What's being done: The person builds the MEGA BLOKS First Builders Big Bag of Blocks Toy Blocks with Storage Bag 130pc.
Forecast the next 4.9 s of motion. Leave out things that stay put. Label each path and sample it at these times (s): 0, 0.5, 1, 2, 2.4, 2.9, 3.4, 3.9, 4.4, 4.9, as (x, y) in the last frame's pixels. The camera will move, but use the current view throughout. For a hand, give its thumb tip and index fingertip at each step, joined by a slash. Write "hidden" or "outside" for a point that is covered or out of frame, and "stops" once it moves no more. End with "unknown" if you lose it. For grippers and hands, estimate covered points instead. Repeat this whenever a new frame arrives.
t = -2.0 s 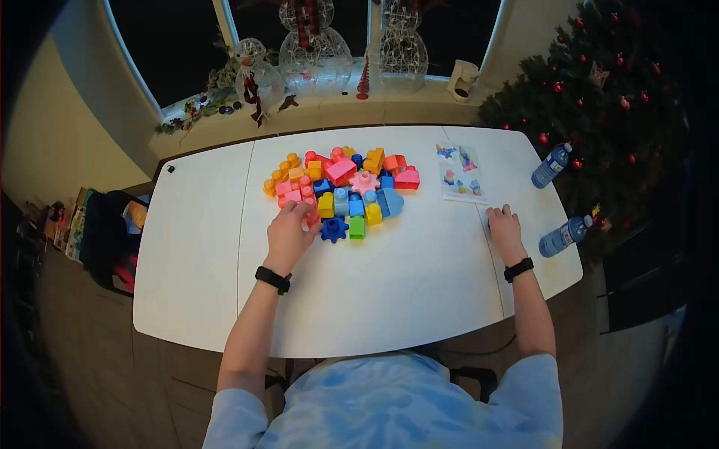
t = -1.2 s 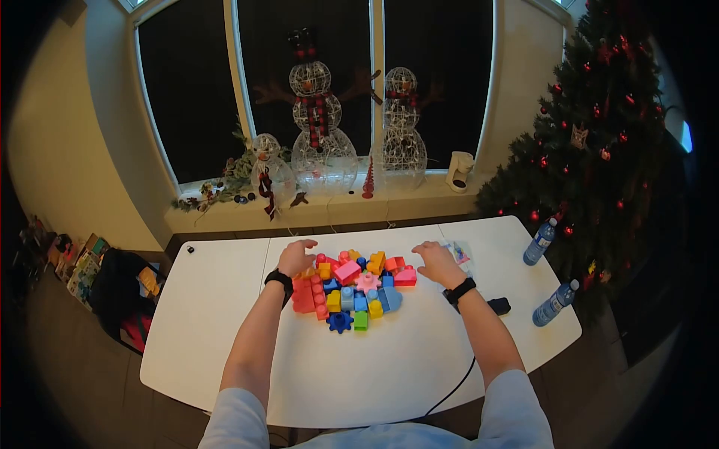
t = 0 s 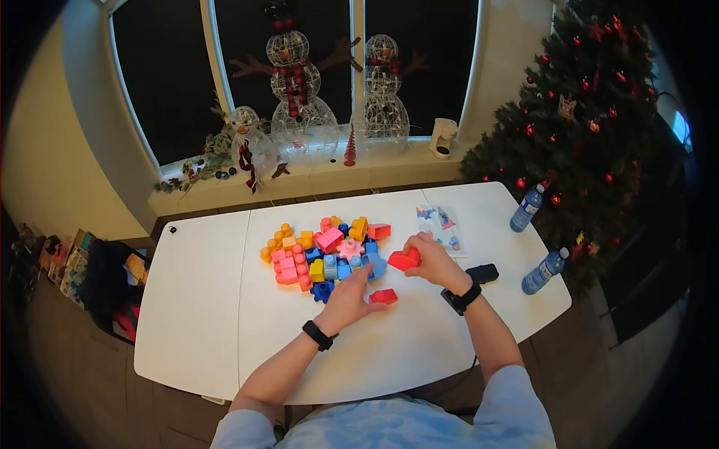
red sloped block: (383, 297) (297, 312) (300, 323) (307, 330) (306, 331) (312, 334) (311, 333) (305, 335) stops
red sloped block: (403, 259) (381, 299) (381, 299) (381, 299) (380, 298) (364, 325) (358, 327) stops
red two-stud block: (329, 239) (329, 239) (319, 238) (330, 325) (329, 328) stops
long pink four-stud block: (301, 267) (301, 267) (301, 267) (301, 267) (301, 267) (301, 267) (301, 267) (301, 267) (298, 265) (327, 322)
left hand: (382, 300)/(375, 269) (305, 319)/(299, 300) (305, 330)/(300, 317) (317, 337)/(312, 321) (317, 337)/(312, 322) (321, 340)/(317, 325) (321, 340)/(317, 325) (280, 317)/(268, 296) (252, 310)/(244, 297) (302, 340)/(294, 300)
right hand: (408, 271)/(409, 249) (351, 252)/(344, 232) (320, 245)/(325, 219) (333, 335)/(335, 315) (368, 303)/(366, 278) (359, 333)/(356, 317) (352, 337)/(352, 323) (328, 281)/(330, 261) (304, 277)/(302, 272) (359, 321)/(346, 318)

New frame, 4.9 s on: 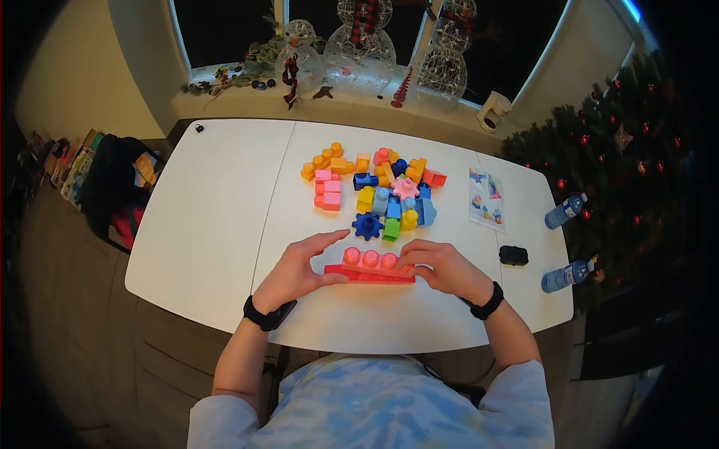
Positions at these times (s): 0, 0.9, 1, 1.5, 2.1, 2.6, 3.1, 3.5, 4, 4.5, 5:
long pink four-stud block: (376, 263) (373, 272) (374, 273) (372, 273) stops
long orange four-stud block: (321, 161) (321, 161) (321, 161) (321, 158) (364, 250) (370, 254) (369, 259) stops
pink one-stud block: (329, 201) (329, 201) (329, 201) (329, 201) (329, 201) (329, 201) (329, 201) (329, 201) (329, 211) (344, 255) (345, 259)
left hand: (346, 279)/(348, 230) (350, 280)/(353, 259) (344, 259)/(347, 236) (311, 165)/(305, 159) (339, 253)/(341, 239) (351, 285)/(352, 240) (344, 282)/(354, 245) (338, 256)/(344, 215) (331, 216)/(329, 201) (332, 266)/(348, 237) (350, 287)/(353, 247)
right hand: (412, 270)/(400, 263) (396, 279)/(388, 262) (396, 279)/(388, 261) (397, 279)/(389, 262) (395, 280)/(388, 259) (393, 280)/(385, 258) (394, 282)/(391, 251) stops

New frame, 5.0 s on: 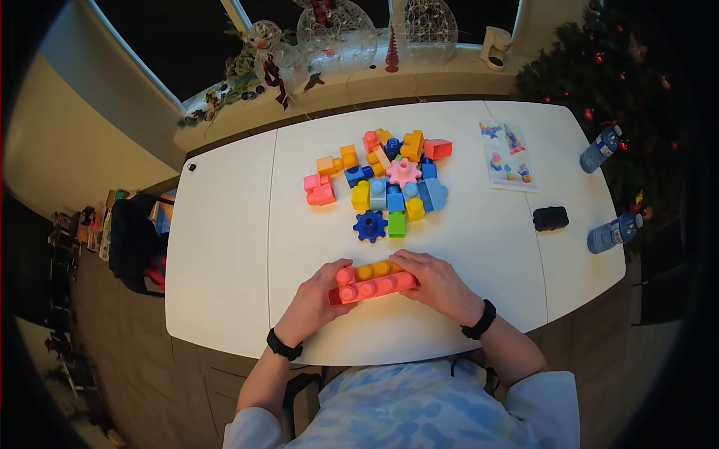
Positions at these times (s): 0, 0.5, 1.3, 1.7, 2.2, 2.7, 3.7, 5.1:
long pink four-stud block: (376, 286) (376, 285) (375, 283) (375, 283) (375, 284) (375, 284) (375, 285) (391, 284)
long orange four-stud block: (374, 269) (373, 270) (375, 267) (375, 267) (383, 266) (383, 267) (384, 267) (399, 264)
pink one-stud block: (321, 195) (321, 195) (322, 196) (334, 201) (360, 269) (363, 272) (362, 269) hidden
pink one-stud block: (315, 182) (315, 182) (315, 182) (315, 182) (315, 182) (315, 182) (318, 180) (382, 269)
left hand: (357, 303)/(350, 260) (356, 298)/(350, 264) (323, 209)/(315, 187) (330, 209)/(322, 196) (354, 278)/(362, 258) (365, 298)/(373, 255) (324, 185)/(312, 165) (386, 293)/(388, 256)

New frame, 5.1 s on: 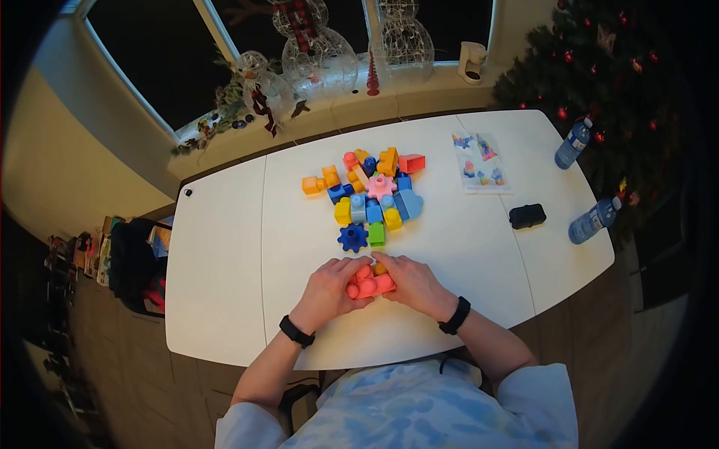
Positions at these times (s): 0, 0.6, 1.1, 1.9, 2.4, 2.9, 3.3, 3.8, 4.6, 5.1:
long pink four-stud block: (374, 287) (358, 288) (363, 290) (363, 289) (361, 289) (362, 289) (362, 288) (353, 291) (335, 296) (336, 296)
pink one-stud block: (349, 161) (349, 161) (348, 164) (375, 264) (375, 267) (377, 267) (376, 267) (375, 269) hidden hidden
orange two-stud block: (330, 176) (330, 176) (330, 176) (330, 176) (330, 176) (330, 176) (328, 175) (342, 276) (339, 286) (347, 284)
left hand: (370, 295)/(368, 261) (354, 310)/(332, 244) (339, 303)/(328, 268) stops

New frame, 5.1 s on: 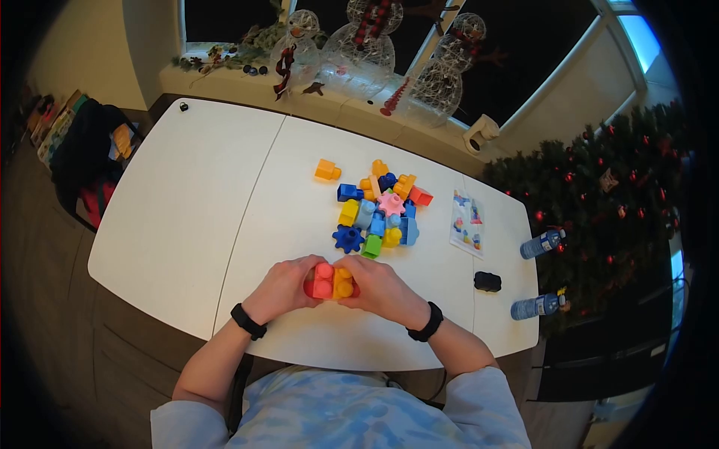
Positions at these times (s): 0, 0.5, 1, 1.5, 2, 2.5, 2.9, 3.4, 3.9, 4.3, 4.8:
long pink four-stud block: (322, 290) (355, 293) (356, 292) (322, 289) stops
orange two-stud block: (372, 187) (372, 187) (367, 190) (366, 279) (362, 282) (362, 283) (360, 284) (361, 283) (363, 283) (364, 283) (362, 289)
orange one-stud block: (327, 171) (327, 171) (327, 171) (327, 171) (327, 171) (327, 171) (327, 171) (327, 171) (327, 171) (325, 178) (331, 262)
right hand: (341, 298)/(336, 266) (382, 178)/(370, 162) (370, 190)/(365, 178) (365, 298)/(364, 257) (358, 300)/(358, 261) (347, 299)/(351, 261) (343, 297)/(348, 262) (359, 284)/(361, 234) (335, 175)/(336, 157) (328, 176)/(327, 164) (329, 271)/(328, 250)

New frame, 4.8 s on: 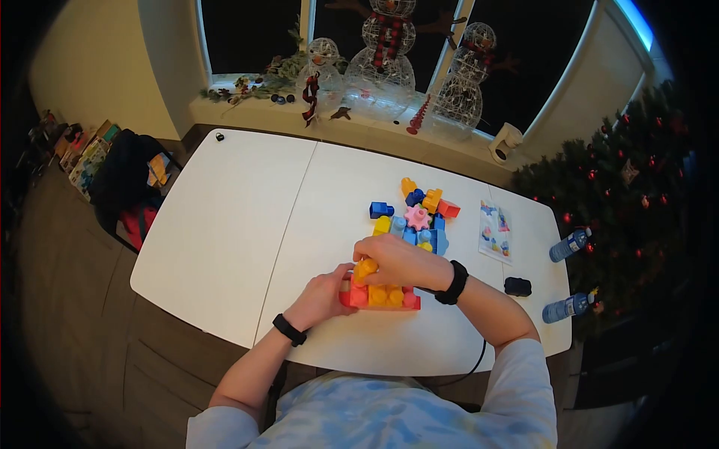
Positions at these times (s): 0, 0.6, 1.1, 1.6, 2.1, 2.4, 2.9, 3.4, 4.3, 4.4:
orange one-stud block: (408, 186) (408, 186) (408, 184) (396, 183) (414, 278) (414, 279) (410, 282) (410, 282) hidden hidden
orange two-stud block: (431, 200) (431, 200) (431, 200) (431, 200) (431, 200) (431, 200) (431, 200) (434, 197) (386, 265) (385, 271)
right hand: (363, 279)/(362, 261) (359, 287)/(356, 271) (401, 183)/(401, 177) (404, 189)/(400, 176) (416, 287)/(417, 267) (417, 287)/(416, 267) (412, 290)/(408, 264) (432, 207)/(436, 179) (377, 278)/(390, 251) (379, 283)/(390, 260)

